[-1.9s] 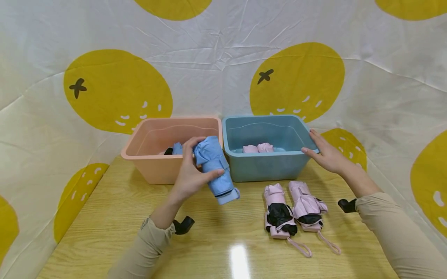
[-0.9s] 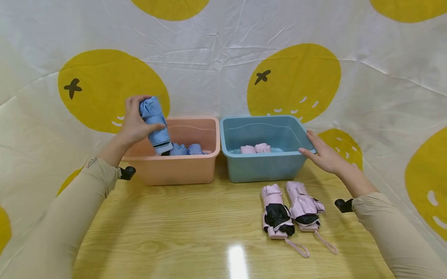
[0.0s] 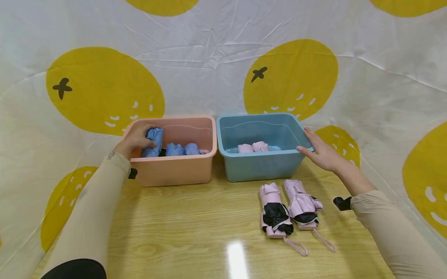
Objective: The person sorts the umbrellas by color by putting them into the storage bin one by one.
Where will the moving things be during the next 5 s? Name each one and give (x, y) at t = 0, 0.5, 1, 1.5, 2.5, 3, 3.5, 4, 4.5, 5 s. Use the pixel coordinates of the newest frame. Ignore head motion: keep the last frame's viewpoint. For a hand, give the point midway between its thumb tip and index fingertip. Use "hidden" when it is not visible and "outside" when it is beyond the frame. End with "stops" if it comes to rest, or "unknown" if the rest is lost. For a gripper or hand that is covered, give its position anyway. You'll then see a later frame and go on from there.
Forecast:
left hand: (156, 136) (158, 143) (157, 145) (159, 136) (186, 135) (222, 150) (226, 150) (226, 150) unknown

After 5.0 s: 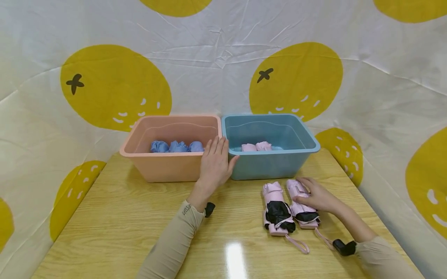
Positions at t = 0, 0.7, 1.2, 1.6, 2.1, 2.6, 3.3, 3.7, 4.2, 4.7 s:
folded pink and black umbrella: (304, 204) (306, 198) (312, 174) (312, 138) (291, 119) (283, 130) (276, 143) (278, 146) stops
right hand: (296, 190) (304, 184) (315, 160) (316, 123) (291, 104) (280, 120) (277, 138) (275, 141) (276, 135) (282, 128)

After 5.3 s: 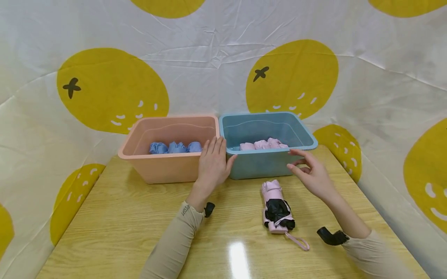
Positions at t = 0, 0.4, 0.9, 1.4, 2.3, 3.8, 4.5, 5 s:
folded pink and black umbrella: (277, 207) (277, 207) (272, 207) (273, 207) (268, 185) (244, 126) (233, 137) (232, 141)
right hand: (289, 159) (277, 187) (267, 189) (268, 190) (274, 173) (247, 111) (231, 128) (230, 135)

